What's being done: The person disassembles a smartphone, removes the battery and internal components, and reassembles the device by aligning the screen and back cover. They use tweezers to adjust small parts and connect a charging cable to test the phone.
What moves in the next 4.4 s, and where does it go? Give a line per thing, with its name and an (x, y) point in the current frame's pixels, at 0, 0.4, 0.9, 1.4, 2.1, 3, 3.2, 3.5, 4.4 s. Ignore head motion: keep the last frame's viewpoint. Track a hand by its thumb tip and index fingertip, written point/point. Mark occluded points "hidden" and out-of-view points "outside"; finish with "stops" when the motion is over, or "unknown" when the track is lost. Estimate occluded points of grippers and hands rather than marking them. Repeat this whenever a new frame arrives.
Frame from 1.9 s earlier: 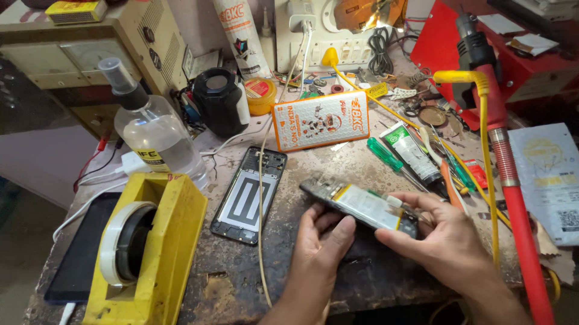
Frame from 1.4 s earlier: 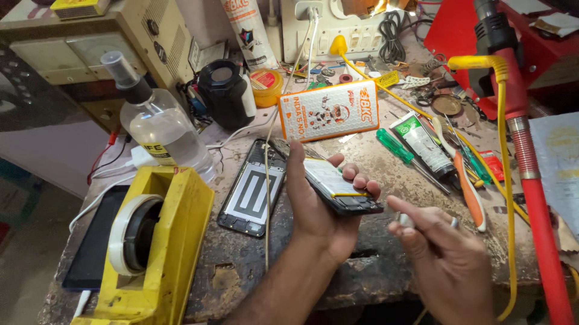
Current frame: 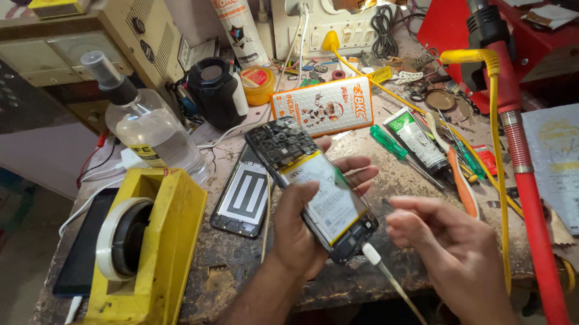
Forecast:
opened smartphone with exposed battery: (312, 188) (319, 190) (316, 190) (350, 172) (349, 178) stops
white charging cable: (373, 255) (367, 265) (359, 251) (375, 243) (375, 246) (368, 248) stops
left hand: (311, 179)/(329, 140) (315, 193)/(335, 142) (317, 179)/(334, 171) (336, 188)/(323, 156) (332, 186)/(328, 163) (326, 182)/(331, 164) (326, 183)/(331, 166) (327, 183)/(334, 166) (321, 181)/(330, 165)
right hand: (406, 221)/(398, 205) (402, 225)/(376, 203) (322, 274)/(340, 202) (375, 215)/(359, 197) (394, 196)/(365, 199) (393, 201)/(364, 193) (395, 200)/(366, 193) (397, 200)/(369, 192) (397, 195)/(364, 193)

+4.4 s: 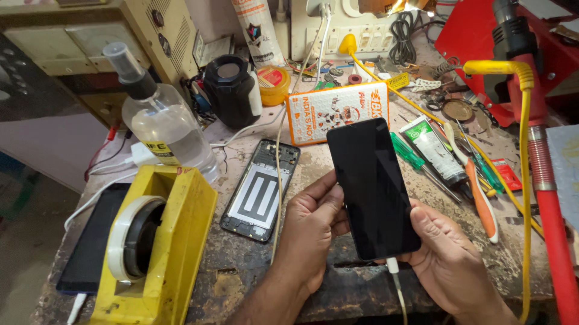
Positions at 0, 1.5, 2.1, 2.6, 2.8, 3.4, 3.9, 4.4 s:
opened smartphone with exposed battery: (373, 189) (374, 198) (378, 201) (377, 199) (377, 197) (373, 193) (373, 190) (372, 187)
left hand: (340, 190)/(350, 173) (340, 192)/(355, 181) (343, 193)/(357, 183) (341, 188)/(349, 174) (338, 188)/(347, 174) (338, 186)/(341, 166) (339, 186)/(340, 163) (339, 186)/(340, 161)
right hand: (421, 210)/(384, 204) (431, 236)/(383, 209) (433, 229)/(384, 211) (439, 245)/(383, 211) (439, 246)/(383, 211) (432, 247)/(380, 207) (431, 249)/(382, 211) (426, 251)/(381, 211)

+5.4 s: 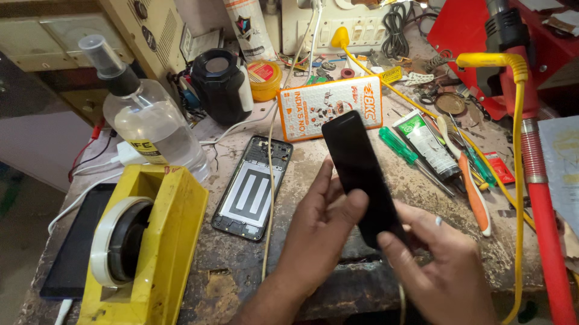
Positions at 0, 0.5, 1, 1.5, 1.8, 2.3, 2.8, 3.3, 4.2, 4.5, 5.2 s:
opened smartphone with exposed battery: (362, 181) (340, 201) (368, 214) (364, 222) (363, 222) (366, 222) (365, 226) (351, 224) stops
white charging cable: (402, 293) (395, 263) (430, 248) (425, 245) (424, 244) (430, 241) (428, 242) (438, 253) stops
left hand: (356, 197)/(338, 161) (342, 201)/(343, 188) (327, 229)/(316, 179) (352, 243)/(331, 187) (354, 240)/(333, 182) (321, 196)/(318, 164) (321, 195)/(329, 181) stops
right hand: (383, 237)/(385, 200) (350, 272)/(387, 193) (384, 262)/(411, 183) (388, 275)/(394, 193) (410, 221)/(412, 190) (387, 261)/(410, 187) (389, 264)/(401, 190) (364, 216)/(364, 197) (363, 207)/(363, 194) stops

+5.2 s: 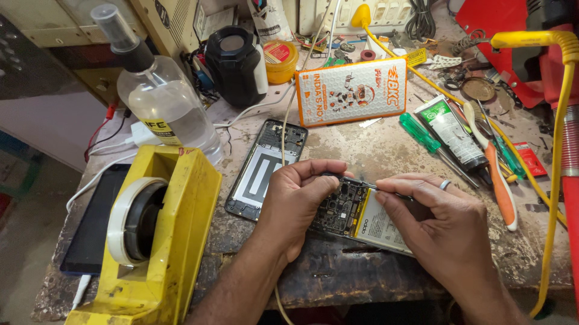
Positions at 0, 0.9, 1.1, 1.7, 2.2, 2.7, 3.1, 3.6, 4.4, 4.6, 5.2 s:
opened smartphone with exposed battery: (366, 214) (361, 216) (360, 217) (359, 219) (358, 219) (359, 220) (369, 218) (367, 221) (368, 223) (369, 222) (387, 220)
left hand: (335, 180)/(345, 168) (340, 182)/(344, 168) (341, 182)/(345, 169) (345, 185)/(346, 170) (341, 186)/(342, 172) (344, 188)/(344, 171) (347, 186)/(342, 170) (352, 191)/(343, 171) (356, 195)/(350, 177) (356, 196)/(350, 178) (362, 187)/(354, 167)
right hand: (382, 198)/(384, 184) (358, 190)/(362, 179) (358, 191)/(358, 179) (361, 198)/(354, 183) (356, 196)/(369, 177) (356, 197)/(367, 175) (371, 198)/(371, 180) (374, 199)/(371, 185) (372, 203)/(367, 185) (381, 199)/(374, 187) (364, 186)/(360, 157)

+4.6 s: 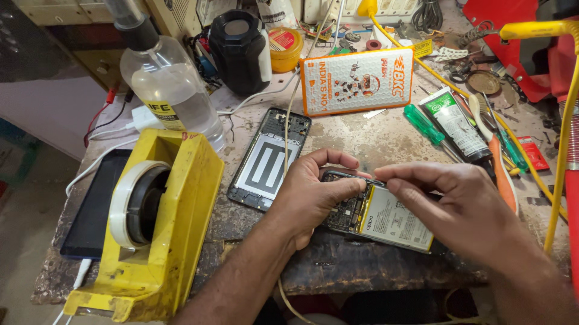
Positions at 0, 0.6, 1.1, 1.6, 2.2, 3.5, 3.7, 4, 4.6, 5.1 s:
opened smartphone with exposed battery: (375, 211) (394, 209) (396, 207) (396, 205) (398, 204) (395, 204) (396, 204) (391, 196) (400, 207) (396, 199)
left hand: (364, 184)/(357, 166) (369, 176)/(361, 156) (375, 172)/(363, 149) (372, 172)/(360, 149) (372, 172)/(361, 147) (371, 172)/(359, 147) (372, 172)/(361, 149) (370, 169)/(358, 146) (428, 173)/(418, 168) (442, 174)/(429, 178)
right hand: (388, 188)/(381, 176) (372, 175)/(368, 145) (384, 175)/(377, 146) (396, 178)/(394, 149) (424, 185)/(420, 157) (456, 192)/(444, 167) (457, 193)/(444, 167) (458, 180)/(452, 171) (453, 197)/(458, 150) (452, 196)/(466, 180)

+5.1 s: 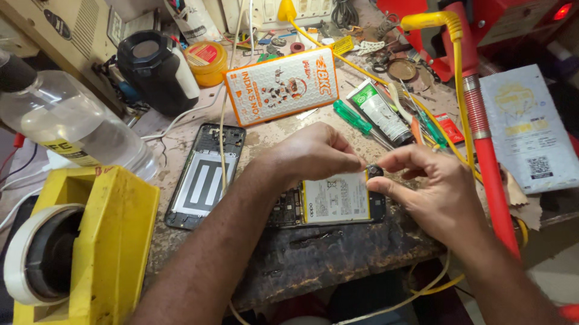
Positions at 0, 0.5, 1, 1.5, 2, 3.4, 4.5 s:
right hand: (375, 185)/(385, 168) (375, 180)/(379, 165) (373, 181)/(376, 164) (375, 182)/(378, 164) (377, 182)/(377, 164) (377, 180)/(375, 164) (374, 177)/(372, 162)

